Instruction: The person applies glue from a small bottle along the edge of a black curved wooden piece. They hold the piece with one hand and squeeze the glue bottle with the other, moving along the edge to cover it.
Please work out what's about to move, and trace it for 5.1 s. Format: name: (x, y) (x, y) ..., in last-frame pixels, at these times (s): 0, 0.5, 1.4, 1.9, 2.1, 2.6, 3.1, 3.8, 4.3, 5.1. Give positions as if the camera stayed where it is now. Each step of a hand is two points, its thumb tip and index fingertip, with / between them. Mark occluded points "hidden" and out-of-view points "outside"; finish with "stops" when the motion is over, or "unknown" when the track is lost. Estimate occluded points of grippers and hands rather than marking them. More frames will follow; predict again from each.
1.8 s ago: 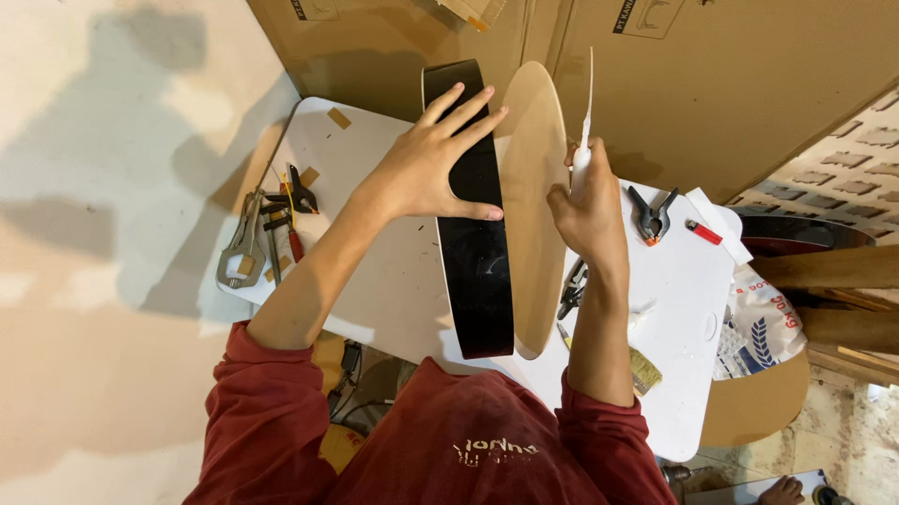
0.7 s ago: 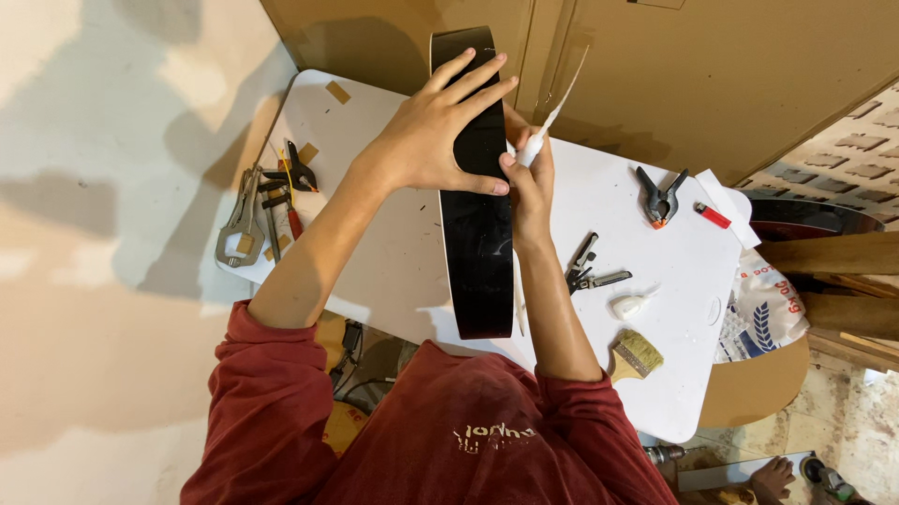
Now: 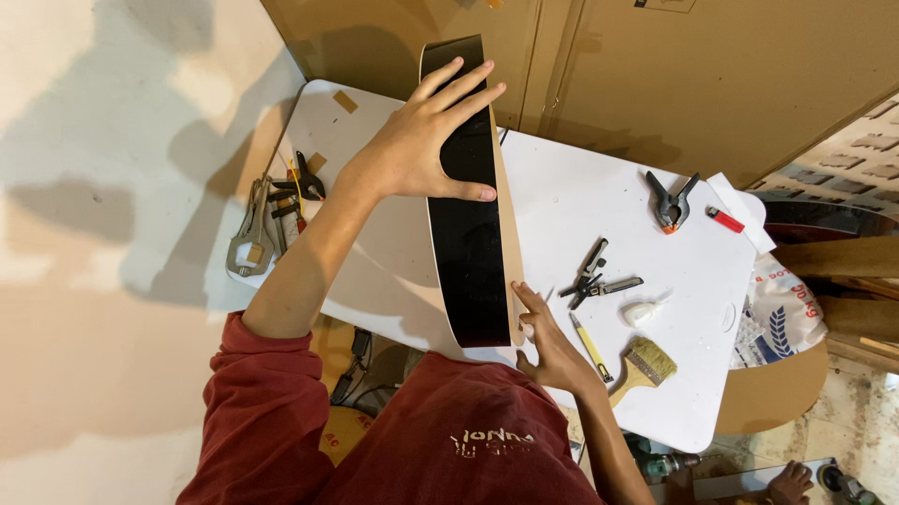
black curved guitar body: (465, 208) (465, 208) (495, 208) (503, 212) (503, 212) (494, 210) stops
light wooden guitar panel: (507, 210) (520, 198) (539, 198) (541, 214) (541, 215) (532, 207) (531, 208) (525, 206) (533, 207) (526, 203)
white glue bottle with long nozzle: (541, 261) (545, 317) (544, 327) (587, 296) (614, 228) (566, 169) stops
left hand: (494, 200)/(505, 86) (489, 189)/(500, 79) (527, 195)/(540, 83) (537, 201)/(549, 116) (536, 200)/(551, 112) (527, 201)/(532, 72) (523, 202)/(538, 92) (520, 201)/(533, 84) (530, 202)/(554, 104) (532, 177)/(540, 114)
right hand: (522, 353)/(517, 332) (554, 314)/(570, 294) (533, 330)/(541, 305) (569, 316)/(568, 294) (583, 237)/(590, 182) (533, 166)/(545, 133) (531, 173)/(545, 166) stops

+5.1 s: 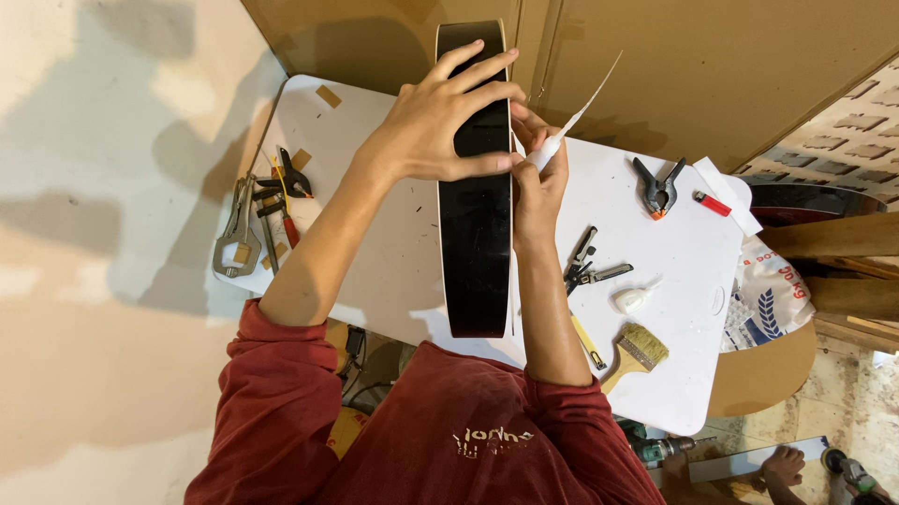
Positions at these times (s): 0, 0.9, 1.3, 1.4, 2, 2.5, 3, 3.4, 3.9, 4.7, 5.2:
white glue bottle with long nozzle: (544, 153) (550, 165) (550, 165) (555, 164) (567, 136) (555, 125) (578, 131) (673, 157) (644, 149) (674, 131) (676, 128)
left hand: (517, 163)/(523, 99) (511, 134)/(516, 103) (529, 146)/(513, 109) (531, 170)/(513, 108) (525, 170)/(516, 111) (521, 177)/(514, 115) (517, 173)/(506, 112) (516, 174)/(509, 113) (524, 189)/(507, 120) stops
right hand: (514, 160)/(532, 153) (518, 171)/(534, 165) (520, 176)/(536, 164) (534, 184)/(539, 162) (543, 138)/(554, 135) (515, 131)/(542, 120) (565, 141)/(569, 124) (651, 150)/(673, 142) (644, 152)/(639, 131) (677, 137)/(660, 128) (680, 134)/(660, 122)

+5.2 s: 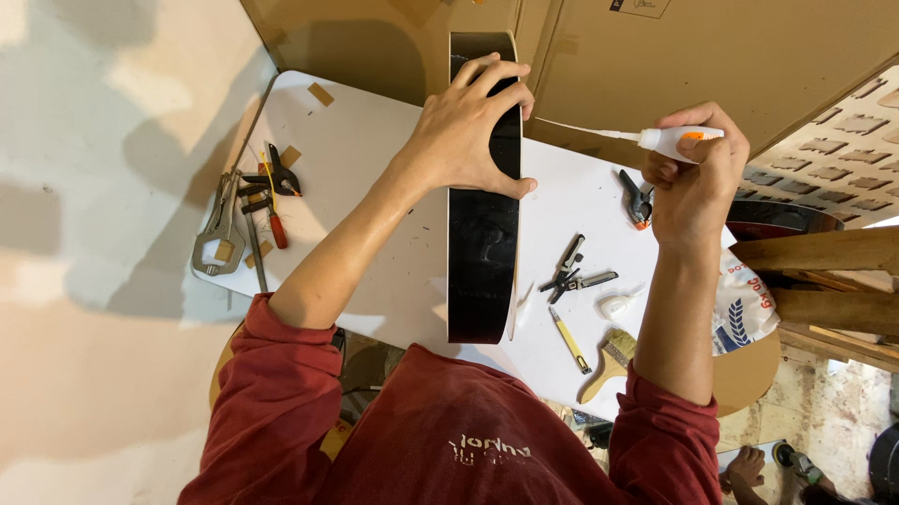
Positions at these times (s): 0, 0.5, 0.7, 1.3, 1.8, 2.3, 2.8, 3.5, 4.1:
white glue bottle with long nozzle: (680, 143) (687, 146) (686, 148) (684, 147) (669, 141) (662, 141) (588, 120) (576, 135) (663, 136)
right hand: (683, 149)/(664, 137) (686, 151)/(673, 140) (686, 155)/(670, 141) (685, 154)/(668, 141) (667, 148)/(650, 140) (660, 148)/(642, 139) (546, 138)/(604, 98) (575, 147)/(580, 115) (663, 131)/(647, 132)

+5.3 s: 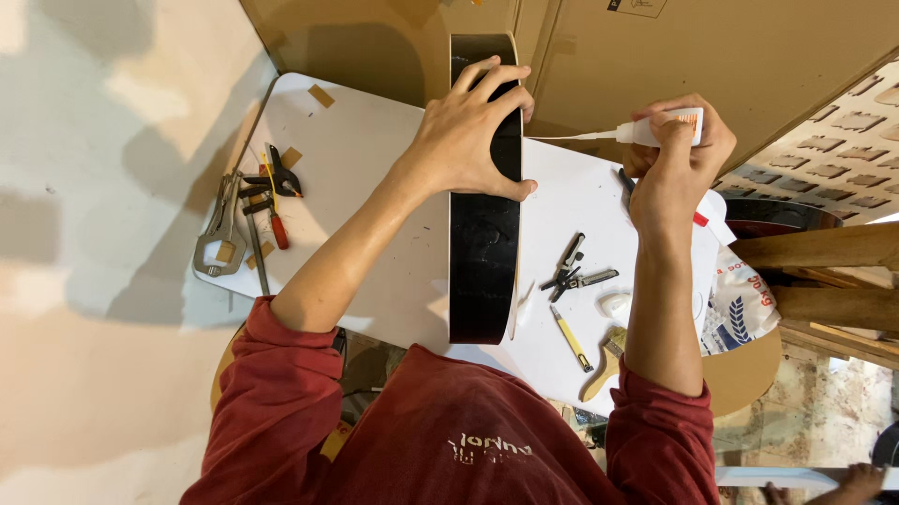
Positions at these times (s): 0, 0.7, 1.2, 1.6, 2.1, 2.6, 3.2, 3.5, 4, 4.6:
white glue bottle with long nozzle: (662, 129) (663, 128) (660, 131) (662, 129) (663, 131) (706, 130) (675, 154) (660, 151) stops
right hand: (664, 121)/(642, 129) (666, 121)/(644, 129) (659, 125)/(640, 127) (661, 127)/(641, 127) (664, 127)/(643, 130) (704, 123)/(685, 121) (663, 152)/(658, 149) (647, 152)/(642, 148) stops

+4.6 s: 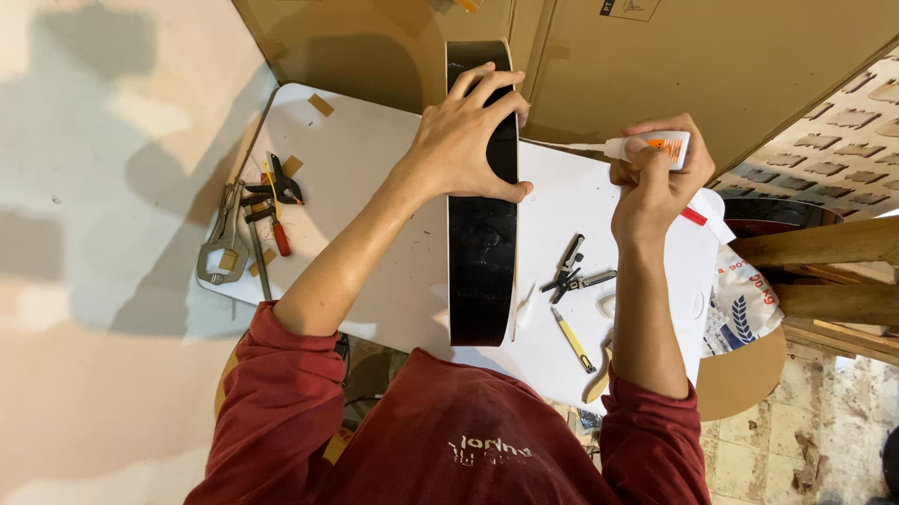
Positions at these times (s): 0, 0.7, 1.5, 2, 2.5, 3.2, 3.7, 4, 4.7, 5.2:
black curved guitar body: (482, 205) (482, 205) (480, 206) (481, 209) (481, 212) (480, 212) (483, 213) (480, 210) (481, 209) (489, 234)
light wooden guitar panel: (518, 205) (518, 205) (516, 206) (518, 207) (517, 208) (516, 208) (519, 208) (513, 207) (515, 208) (526, 223)
white glue bottle with long nozzle: (650, 150) (653, 146) (649, 154) (672, 161) (686, 169) (691, 183) (607, 286) (592, 311) (529, 350) (493, 372)
left hand: (526, 195)/(518, 130) (525, 195)/(517, 129) (524, 196)/(515, 133) (524, 199)/(517, 138) (525, 202)/(517, 139) (524, 203)/(517, 140) (524, 204)/(518, 139) (521, 197)/(517, 136) (524, 199)/(518, 139) (530, 242)/(524, 178)
right hand: (635, 149)/(629, 145) (638, 141)/(632, 140) (635, 150)/(631, 147) (658, 158)/(658, 154) (671, 167)/(669, 162) (691, 183)/(686, 173) (595, 285)/(612, 285) (589, 305)/(603, 304) (559, 305)/(554, 291) (514, 368)/(506, 360)

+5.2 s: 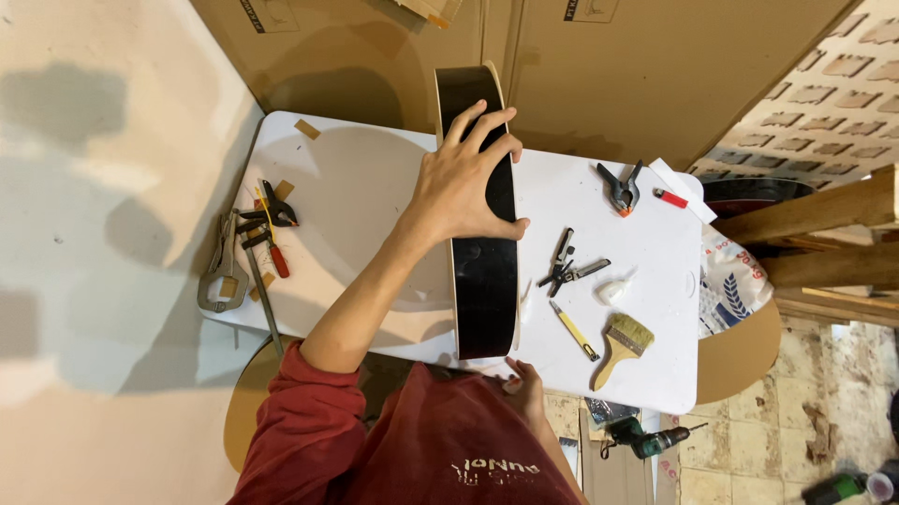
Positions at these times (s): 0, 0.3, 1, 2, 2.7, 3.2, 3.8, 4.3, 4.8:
black curved guitar body: (483, 224) (489, 234) (487, 222) (490, 219) (492, 248) (512, 259) (490, 264) (487, 261) (501, 260)
light wooden guitar panel: (517, 217) (527, 225) (533, 208) (513, 202) (509, 222) (541, 227) (520, 239) (523, 236) (539, 241)
white glue bottle with long nozzle: (500, 369) hidden hidden hidden (550, 220) (582, 173) (547, 194) (547, 214) (564, 248)
left hand: (522, 229)/(510, 169) (527, 270)/(519, 208) (525, 336)/(530, 282) (522, 207)/(521, 152) (491, 200)/(480, 157) (498, 176)/(489, 121) (480, 208)/(488, 167) (472, 247)/(478, 210) (484, 287)/(486, 254)
right hand: (520, 363)/(511, 356) (512, 341)/(491, 342) (522, 332)/(502, 323) (532, 281)/(531, 280) (528, 209)/(524, 199) (544, 181)/(550, 144) (499, 216)/(527, 167) (482, 252)/(527, 171) (492, 296)/(544, 213)

